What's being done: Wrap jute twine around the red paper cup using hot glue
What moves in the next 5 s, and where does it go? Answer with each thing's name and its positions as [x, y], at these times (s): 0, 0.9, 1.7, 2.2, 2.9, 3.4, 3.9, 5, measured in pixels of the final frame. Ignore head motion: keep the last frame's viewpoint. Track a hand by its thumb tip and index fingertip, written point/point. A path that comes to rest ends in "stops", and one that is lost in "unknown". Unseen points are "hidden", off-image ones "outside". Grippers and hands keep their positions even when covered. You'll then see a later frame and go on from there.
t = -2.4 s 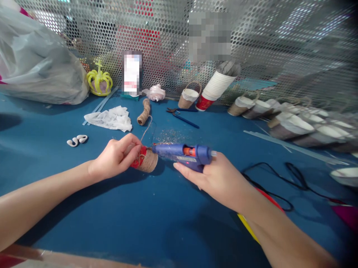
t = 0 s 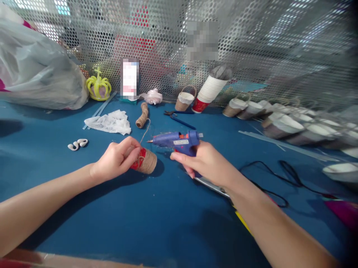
red paper cup wrapped in twine: [144, 161] [145, 162] [145, 167] [146, 168] [147, 169] [148, 165] [146, 155] [147, 158]
blue hot glue gun: [179, 141] [187, 136] [187, 136] [187, 136] [187, 136] [187, 136] [187, 136] [193, 124]
left hand: [137, 150]/[138, 151] [138, 153]/[140, 154] [141, 149]/[140, 150] [140, 151]/[140, 153] [138, 155]/[140, 154] [136, 155]/[141, 151] [140, 148]/[145, 137] [140, 152]/[145, 149]
right hand: [172, 154]/[181, 162] [138, 137]/[142, 146] [152, 134]/[155, 140] [148, 139]/[152, 144] [144, 145]/[149, 149] [143, 138]/[145, 148] [147, 164]/[147, 141] [183, 138]/[185, 139]

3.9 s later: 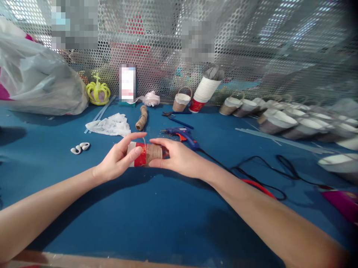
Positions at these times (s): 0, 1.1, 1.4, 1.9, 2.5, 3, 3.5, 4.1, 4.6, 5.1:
blue hot glue gun: [182, 134] [187, 124] [186, 140] [183, 146] [183, 151] [181, 155] [179, 158] [180, 160] [188, 160] [184, 151]
left hand: [141, 149]/[145, 138] [140, 152]/[145, 149] stops
right hand: [148, 163]/[147, 142] [180, 138]/[183, 138] [178, 155]/[188, 164] [175, 159]/[189, 170] [176, 165]/[180, 169] [177, 166]/[186, 171] [177, 168]/[184, 172] [179, 168]/[187, 174] [181, 165]/[187, 173] [179, 162]/[186, 169]

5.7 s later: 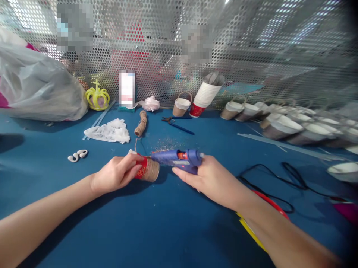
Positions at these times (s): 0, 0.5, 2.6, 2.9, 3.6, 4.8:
red paper cup wrapped in twine: [146, 169] [144, 169] [145, 171] [144, 171] [142, 172] [148, 178]
blue hot glue gun: [179, 159] [179, 164] [176, 137] [179, 141] stops
left hand: [138, 165]/[144, 162] [136, 160]/[141, 157] [140, 169]/[144, 164] [140, 171]/[143, 166] [137, 157]/[140, 155] [136, 172]/[143, 168]
right hand: [175, 168]/[184, 177] [174, 174]/[183, 182] [172, 135]/[181, 143] unknown

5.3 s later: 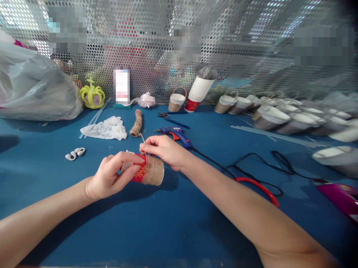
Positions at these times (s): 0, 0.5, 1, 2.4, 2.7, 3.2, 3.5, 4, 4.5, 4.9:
red paper cup wrapped in twine: [147, 169] [145, 167] [141, 155] [141, 162] stops
blue hot glue gun: [176, 133] [176, 133] [176, 133] [174, 133] [172, 130] [174, 145] [169, 152] [168, 159] [168, 159] [170, 156]
left hand: [135, 165]/[142, 163] [134, 161]/[139, 156] [133, 148]/[135, 140] [136, 151]/[135, 153] [134, 150]/[134, 151] [134, 149]/[133, 150] [133, 148]/[133, 150] [132, 147]/[132, 150] [132, 148]/[133, 150] [133, 151]/[135, 150]
right hand: [136, 148]/[143, 152] [138, 140]/[141, 149] [143, 162]/[144, 147] [176, 137]/[177, 135] [177, 138]/[178, 132] [168, 160]/[174, 165] [166, 164]/[177, 171] [169, 167]/[177, 172] stops

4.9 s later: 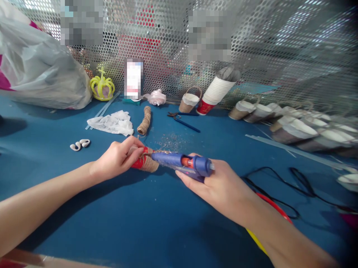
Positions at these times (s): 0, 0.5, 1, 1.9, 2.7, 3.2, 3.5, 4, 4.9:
blue hot glue gun: [183, 162] [186, 157] [188, 156] [185, 164] [184, 165] [187, 154] [185, 153] [186, 161] [186, 156]
left hand: [140, 149]/[141, 149] [140, 153]/[143, 150] [140, 156]/[145, 154] [140, 151]/[142, 149] [139, 152]/[142, 150] [141, 159]/[145, 156] [142, 159]/[145, 157] [140, 152]/[143, 150] [141, 155]/[146, 154]
right hand: [178, 171]/[187, 176] [179, 170]/[187, 176] [180, 167]/[198, 177] [180, 171]/[189, 178] [180, 174]/[189, 182] [179, 165]/[193, 176] [178, 164]/[191, 176] [181, 170]/[186, 176] [179, 166]/[191, 176]

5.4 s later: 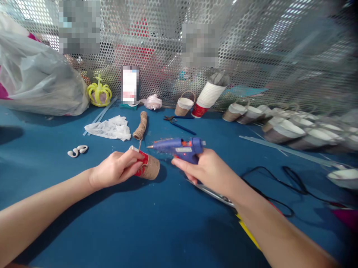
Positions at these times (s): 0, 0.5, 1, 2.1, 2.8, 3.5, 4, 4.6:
red paper cup wrapped in twine: [146, 165] [146, 167] [147, 169] [147, 174] [151, 175] stops
blue hot glue gun: [180, 147] [178, 136] [184, 140] stops
left hand: [140, 162]/[143, 161] [140, 166]/[143, 165] [142, 169]/[144, 167] [141, 161]/[144, 158] [141, 169]/[148, 168] [139, 173]/[147, 174] [139, 173]/[147, 174] [140, 171]/[146, 170]
right hand: [174, 160]/[187, 171] [176, 136]/[183, 143] [135, 143]/[136, 151] [150, 139]/[154, 145] [147, 144]/[150, 151] [140, 152]/[147, 157] [144, 149]/[150, 155] [140, 149]/[146, 158]

